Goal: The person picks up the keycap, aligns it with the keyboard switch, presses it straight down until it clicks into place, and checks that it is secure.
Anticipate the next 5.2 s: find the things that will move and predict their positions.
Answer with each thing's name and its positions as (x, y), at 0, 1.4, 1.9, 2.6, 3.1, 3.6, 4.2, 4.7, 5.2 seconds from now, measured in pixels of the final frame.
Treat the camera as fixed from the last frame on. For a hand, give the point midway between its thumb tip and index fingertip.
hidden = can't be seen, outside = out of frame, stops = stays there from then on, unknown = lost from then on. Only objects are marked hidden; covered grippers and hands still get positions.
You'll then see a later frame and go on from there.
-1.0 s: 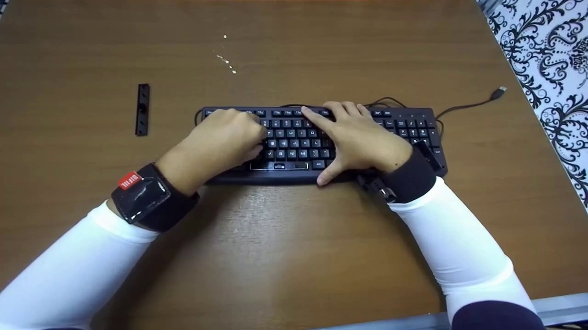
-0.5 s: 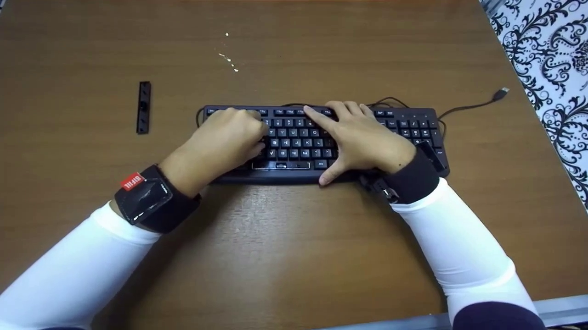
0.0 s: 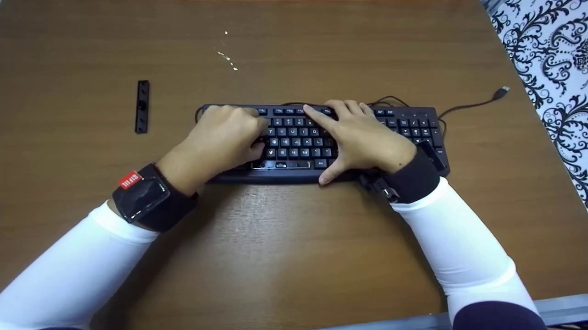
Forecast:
long black spacebar keycap: (142, 106) (142, 106) (142, 106) (142, 106) (142, 106) (141, 105) (140, 103) (147, 99) (181, 91)
left hand: (256, 143) (259, 145) (262, 142) (261, 144) (260, 135) (200, 107) (144, 114) (147, 111) (179, 90)

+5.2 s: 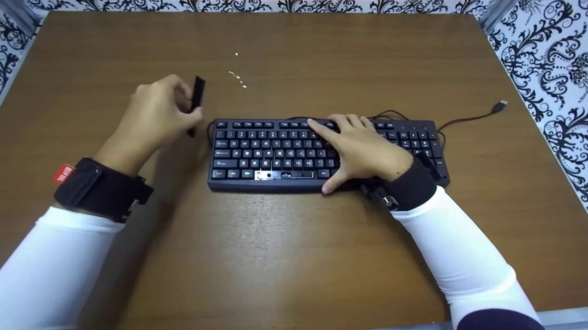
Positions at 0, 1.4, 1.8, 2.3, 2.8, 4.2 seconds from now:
long black spacebar keycap: (196, 106) (260, 149) (288, 170) (287, 173) stops
left hand: (194, 106) (252, 154) (281, 173) (284, 175) (288, 177) (282, 183)

